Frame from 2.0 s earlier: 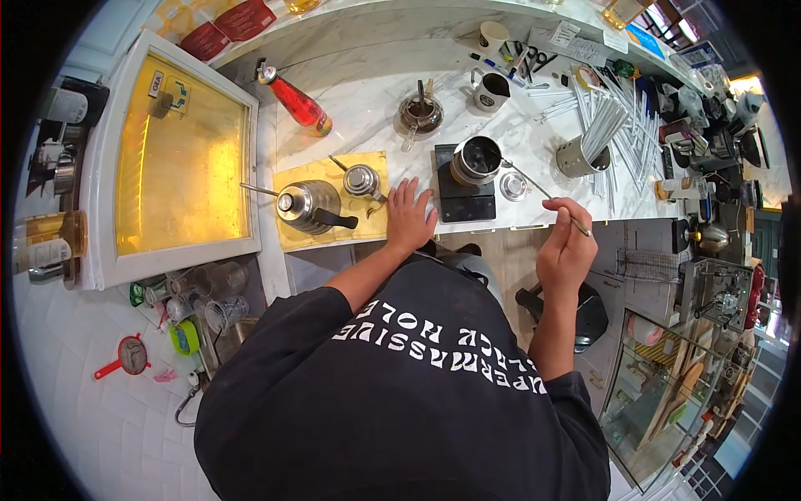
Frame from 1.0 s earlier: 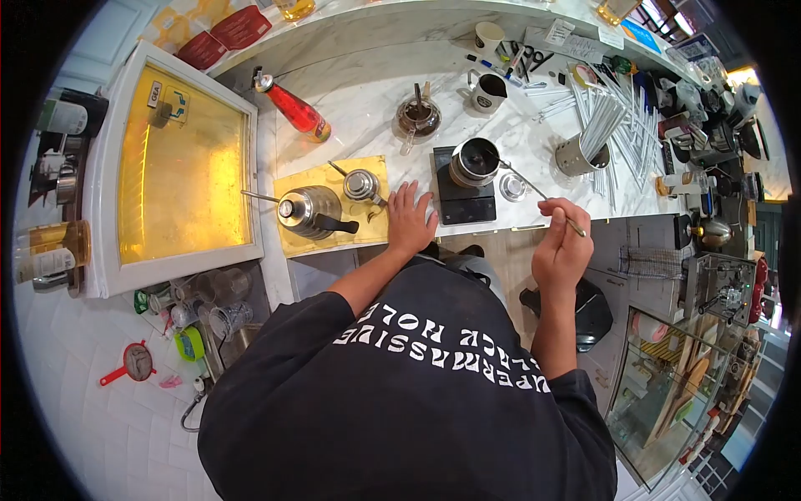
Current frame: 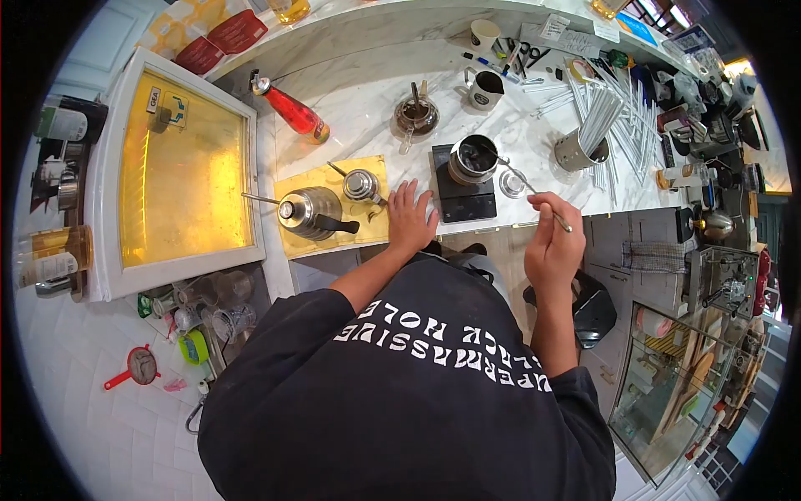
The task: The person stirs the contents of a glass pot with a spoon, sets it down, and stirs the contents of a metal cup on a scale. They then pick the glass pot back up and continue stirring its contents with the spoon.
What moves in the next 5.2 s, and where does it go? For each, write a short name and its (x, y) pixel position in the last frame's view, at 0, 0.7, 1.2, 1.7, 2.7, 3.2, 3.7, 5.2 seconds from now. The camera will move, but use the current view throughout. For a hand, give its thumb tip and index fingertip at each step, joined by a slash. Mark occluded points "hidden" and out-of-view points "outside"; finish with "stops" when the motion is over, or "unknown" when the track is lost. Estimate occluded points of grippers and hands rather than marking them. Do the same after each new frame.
long metal bar spoon: (526, 184) (525, 191) (523, 194) (547, 175) (563, 84) (531, 91) (532, 101) (532, 101)
right hand: (542, 207)/(537, 201) (540, 218)/(537, 212) (541, 215)/(537, 208) (569, 192)/(561, 190) (605, 96)/(590, 92) (550, 98)/(542, 94) (540, 123)/(536, 117) (371, 185)/(377, 206)

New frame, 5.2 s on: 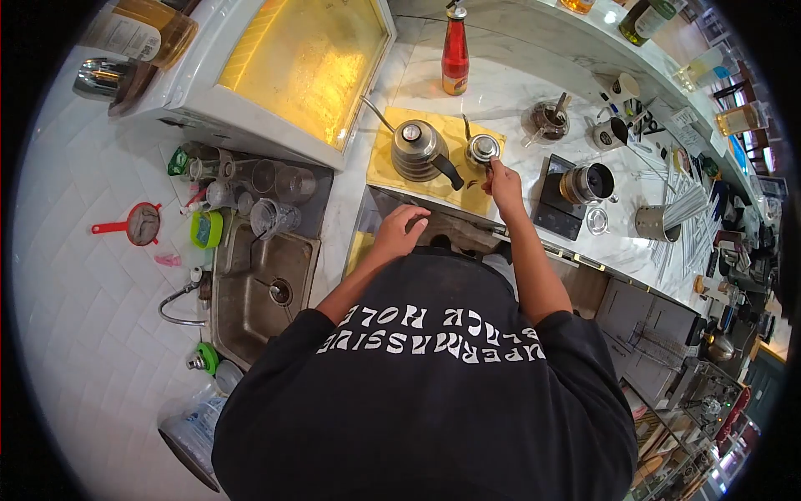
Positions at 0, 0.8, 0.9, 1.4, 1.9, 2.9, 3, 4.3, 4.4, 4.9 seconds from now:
small steel gooseneck kettle: (483, 150) (598, 245) (617, 250) (640, 228) (645, 218) (648, 206) (650, 208) (649, 207) (648, 207) (643, 189)
left hand: (424, 222)/(426, 213) (483, 228)/(486, 219) (494, 227)/(497, 217) (518, 208)/(520, 193) stops
right hand: (492, 156)/(486, 177) (613, 256)/(600, 274) (631, 260)/(617, 277) (653, 234)/(645, 253) (656, 220)/(656, 241) (654, 209)/(660, 229) (656, 210)/(662, 230) (654, 210)/(663, 224) (652, 209)/(661, 223) (647, 191)/(657, 206)

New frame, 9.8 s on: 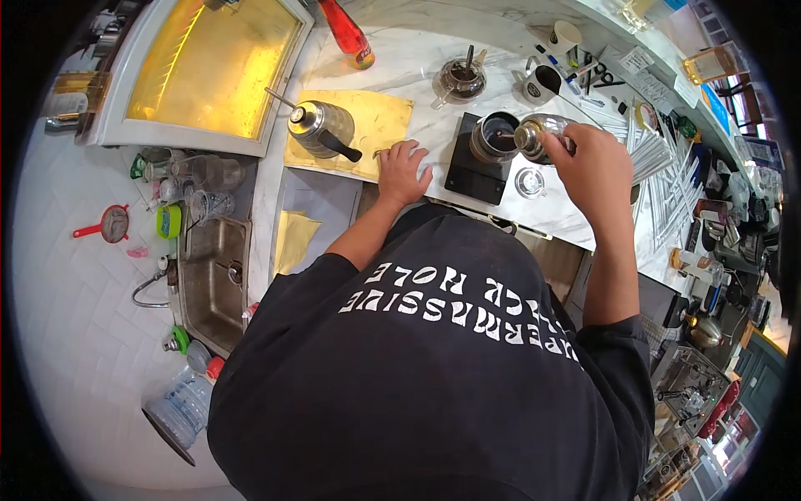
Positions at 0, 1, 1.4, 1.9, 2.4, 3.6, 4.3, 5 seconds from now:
right hand: (545, 138)/(571, 153) (553, 126)/(576, 140) (553, 135)/(575, 148) (547, 121)/(569, 132) (546, 122)/(570, 135) (556, 129)/(579, 146) (558, 135)/(581, 150) (554, 124)/(578, 141)

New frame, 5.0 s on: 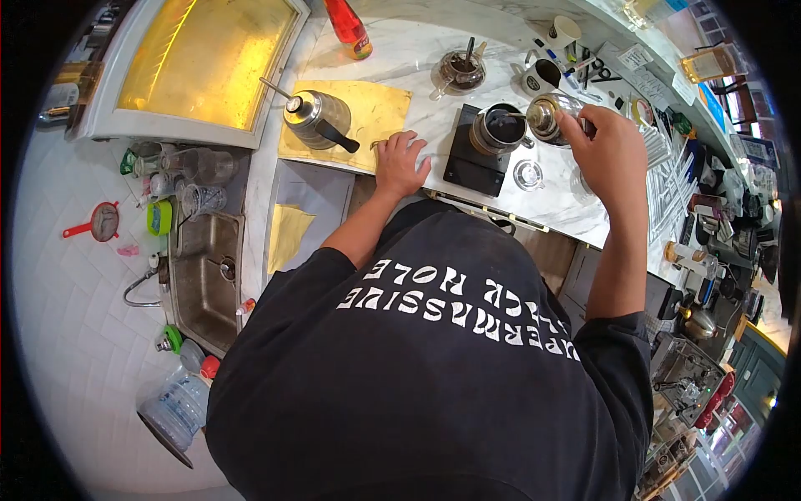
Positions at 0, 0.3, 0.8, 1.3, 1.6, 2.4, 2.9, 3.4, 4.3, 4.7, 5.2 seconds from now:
small steel gooseneck kettle: (552, 119) (562, 126) (555, 123) (553, 117) (546, 128) (561, 134) (563, 159) (546, 176) (391, 111) (383, 105) (382, 106)
left hand: (428, 161)/(424, 145) (428, 160)/(424, 144) (427, 161)/(424, 144) (427, 161)/(424, 144) (427, 161)/(424, 144) (429, 162)/(425, 145) (413, 167)/(412, 151) (403, 173)/(405, 161) (341, 177)/(340, 164) (331, 182)/(330, 170) (363, 183)/(363, 170)
right hand: (561, 117)/(583, 134) (568, 121)/(591, 139) (563, 121)/(585, 137) (560, 112)/(583, 130) (553, 121)/(577, 136) (574, 129)/(587, 148) (588, 158)/(580, 178) (577, 189)/(562, 201) (414, 117)/(408, 134) (398, 112)/(394, 128) (428, 161)/(431, 157)

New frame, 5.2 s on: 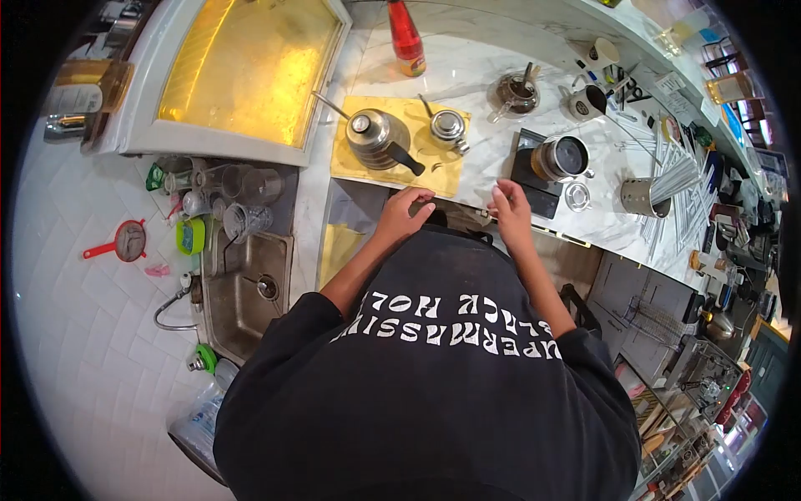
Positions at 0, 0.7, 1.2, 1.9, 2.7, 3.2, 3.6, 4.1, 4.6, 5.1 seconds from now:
long metal bar spoon: (627, 134) (627, 134) (642, 142) (672, 214) (625, 209) (618, 204) (617, 206) stops
left hand: (432, 207)/(430, 194) (495, 191)/(491, 174) (498, 185)/(497, 171) (497, 179)/(500, 165) stops
right hand: (496, 187)/(495, 182) (634, 152)/(642, 150) (648, 155)/(643, 148) (685, 235)/(675, 223) (634, 230)/(629, 224) (633, 235)/(624, 227) stops

